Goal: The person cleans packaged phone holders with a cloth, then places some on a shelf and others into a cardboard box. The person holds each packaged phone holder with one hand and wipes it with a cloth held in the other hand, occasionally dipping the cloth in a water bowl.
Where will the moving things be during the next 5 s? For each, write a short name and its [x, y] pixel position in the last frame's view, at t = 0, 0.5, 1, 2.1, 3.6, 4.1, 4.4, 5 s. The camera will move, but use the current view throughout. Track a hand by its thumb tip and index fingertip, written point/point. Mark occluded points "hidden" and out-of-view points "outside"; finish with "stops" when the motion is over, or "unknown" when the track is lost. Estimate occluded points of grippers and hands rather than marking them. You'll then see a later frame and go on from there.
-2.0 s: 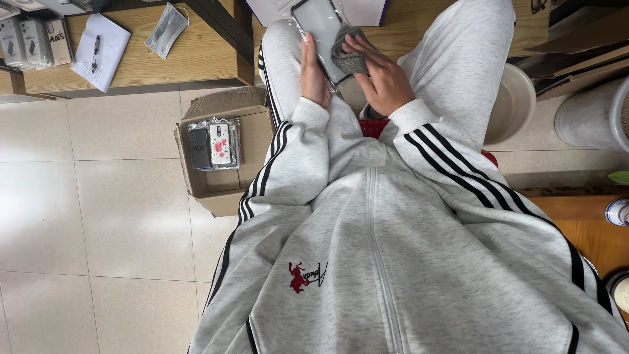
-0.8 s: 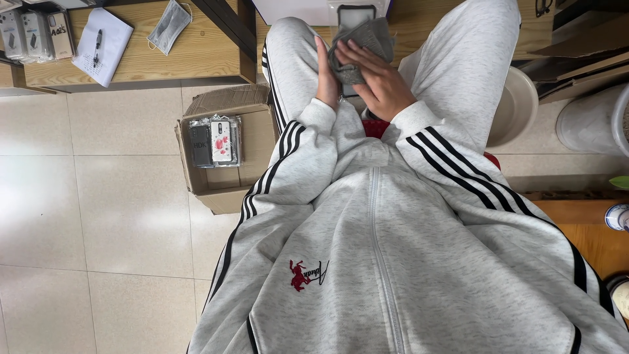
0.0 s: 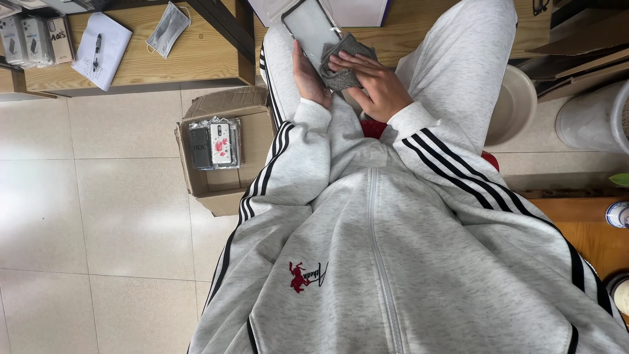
gray cleaning cloth: [346, 62] [347, 63] [361, 46] [359, 50] [352, 57] [354, 59] [363, 47] [374, 34]
packaged yellow phone case: [317, 37] [325, 38] [361, 51] [362, 52] [319, 40] [328, 41] [344, 45] [361, 56]
left hand: [295, 45]/[304, 31] [296, 45]/[311, 31] [335, 48]/[347, 35] [336, 46]/[349, 36] [294, 40]/[305, 33] [304, 39]/[316, 32] [318, 40]/[323, 33] [342, 44]/[349, 38]
right hand: [348, 85]/[330, 65] [346, 93]/[328, 70] [355, 68]/[351, 37] [353, 69]/[348, 37] [361, 72]/[347, 50] [363, 71]/[349, 52] [372, 61]/[358, 35] [372, 53]/[370, 22]

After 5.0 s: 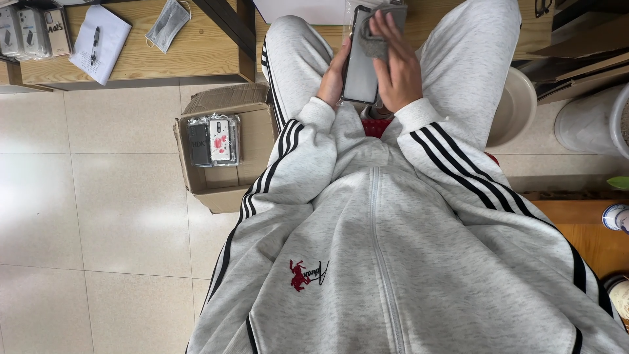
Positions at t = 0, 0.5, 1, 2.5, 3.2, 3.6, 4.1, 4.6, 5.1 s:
gray cleaning cloth: [378, 32] [356, 57] [348, 78] [384, 37] [386, 34] [389, 33] [390, 28] [357, 51] [365, 62]
packaged yellow phone case: [364, 55] [351, 43] [334, 43] [353, 48] [366, 56] [369, 60] [364, 58] [330, 44] [330, 40]
left hand: [345, 43]/[351, 36] [306, 40]/[343, 36] [299, 42]/[319, 32] [364, 51]/[351, 33] [376, 65]/[368, 35] [378, 73]/[369, 33] [370, 52]/[370, 42] [322, 35]/[323, 24] [321, 32]/[323, 23]
right hand: [376, 52]/[374, 21] [347, 93]/[331, 69] [350, 96]/[335, 85] [392, 54]/[387, 34] [382, 49]/[376, 29] [377, 49]/[368, 32] [390, 54]/[378, 23] [374, 75]/[348, 55] [369, 71]/[359, 58]

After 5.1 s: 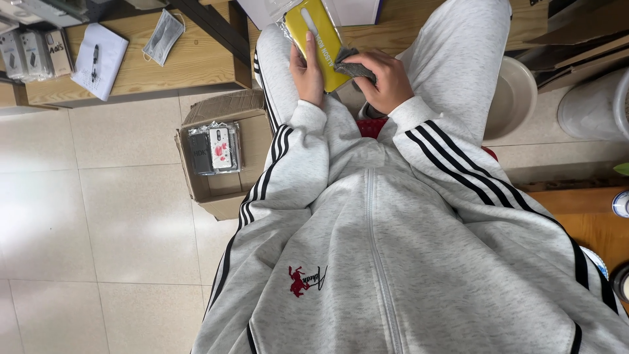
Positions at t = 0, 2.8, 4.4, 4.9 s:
gray cleaning cloth: [353, 65] outside hidden hidden
packaged yellow phone case: [318, 44] outside outside outside
left hand: [308, 37]/[311, 28] outside outside unknown
right hand: [357, 73]/[346, 61] outside unknown

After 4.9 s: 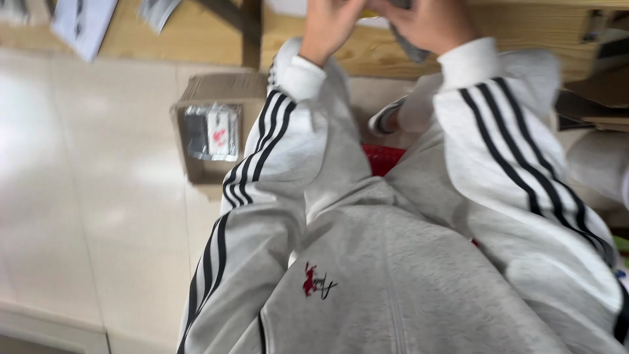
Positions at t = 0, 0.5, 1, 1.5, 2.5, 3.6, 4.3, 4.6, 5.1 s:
gray cleaning cloth: hidden [286, 114] [242, 149] [233, 127] [228, 127] [236, 124] [239, 123] stops
packaged yellow phone case: [287, 45] [217, 97] [94, 144] [159, 131] [151, 115] [185, 115] [191, 113] [180, 110] [195, 113]

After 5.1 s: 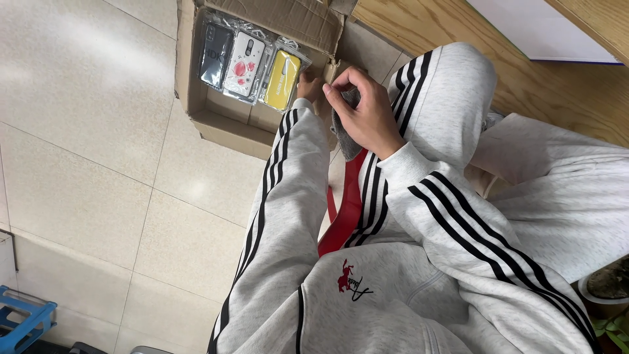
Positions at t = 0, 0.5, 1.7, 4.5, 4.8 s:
gray cleaning cloth: [345, 124] [347, 126] [347, 130] [592, 130] [571, 143]
packaged yellow phone case: [282, 80] [290, 89] [293, 92] hidden hidden
left hand: [321, 78]/[310, 72] [322, 78]/[319, 76] [231, 97]/[227, 107] outside outside
right hand: [326, 87]/[335, 93] [326, 85]/[335, 92] [331, 90]/[340, 99] outside outside

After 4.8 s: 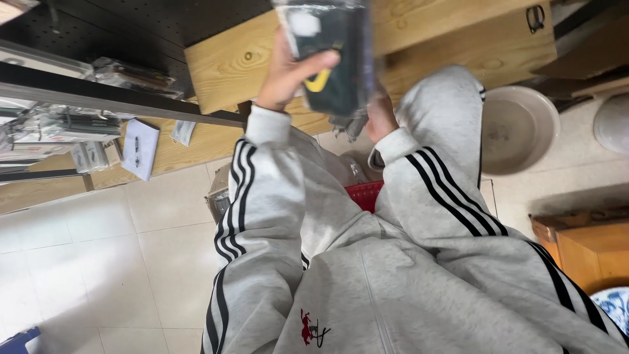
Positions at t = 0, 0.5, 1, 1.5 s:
gray cleaning cloth: [351, 123] [398, 67] [480, 106] [530, 131]
bundle of packaged dark green phone cases with yellow swoosh: [331, 57] [286, 47] [285, 44] [376, 28]
left hand: [336, 53]/[323, 21] [288, 30]/[273, 42] [277, 31]/[240, 32] [539, 66]/[549, 42]
right hand: [365, 83]/[363, 86] [423, 47]/[420, 42] unknown

